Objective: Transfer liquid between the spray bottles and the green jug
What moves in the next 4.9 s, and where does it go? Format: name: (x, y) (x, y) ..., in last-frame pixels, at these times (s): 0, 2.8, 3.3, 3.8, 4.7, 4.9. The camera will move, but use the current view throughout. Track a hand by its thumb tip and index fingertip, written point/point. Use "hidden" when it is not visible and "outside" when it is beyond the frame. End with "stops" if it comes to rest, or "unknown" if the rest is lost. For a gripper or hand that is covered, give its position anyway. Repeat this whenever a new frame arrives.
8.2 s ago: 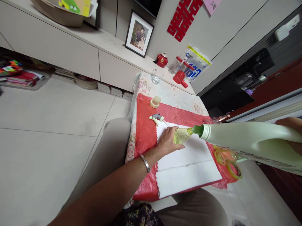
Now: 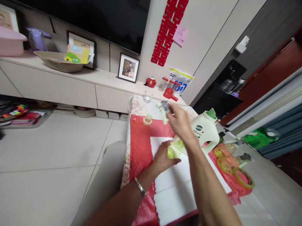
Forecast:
grey and pale green trigger spray head: (165, 108) (178, 137) (176, 137) (177, 135) (181, 135) (181, 134)
white cloth with scalloped edge: (182, 183) (182, 183) (182, 183) (182, 183) (182, 183) (192, 178)
right hand: (165, 114)/(164, 112) (179, 146)/(176, 138) (178, 148)/(175, 141) (179, 146)/(176, 138) (196, 188)/(193, 171) (195, 207)/(191, 188)

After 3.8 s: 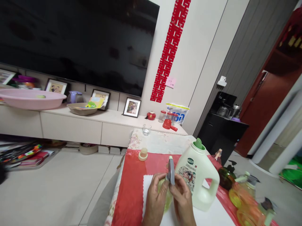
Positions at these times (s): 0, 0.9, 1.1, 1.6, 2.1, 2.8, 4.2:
white cloth with scalloped edge: (203, 215) (203, 215) outside (188, 225) stops
right hand: (171, 185)/(169, 175) outside outside outside outside outside (170, 184)/(170, 185)

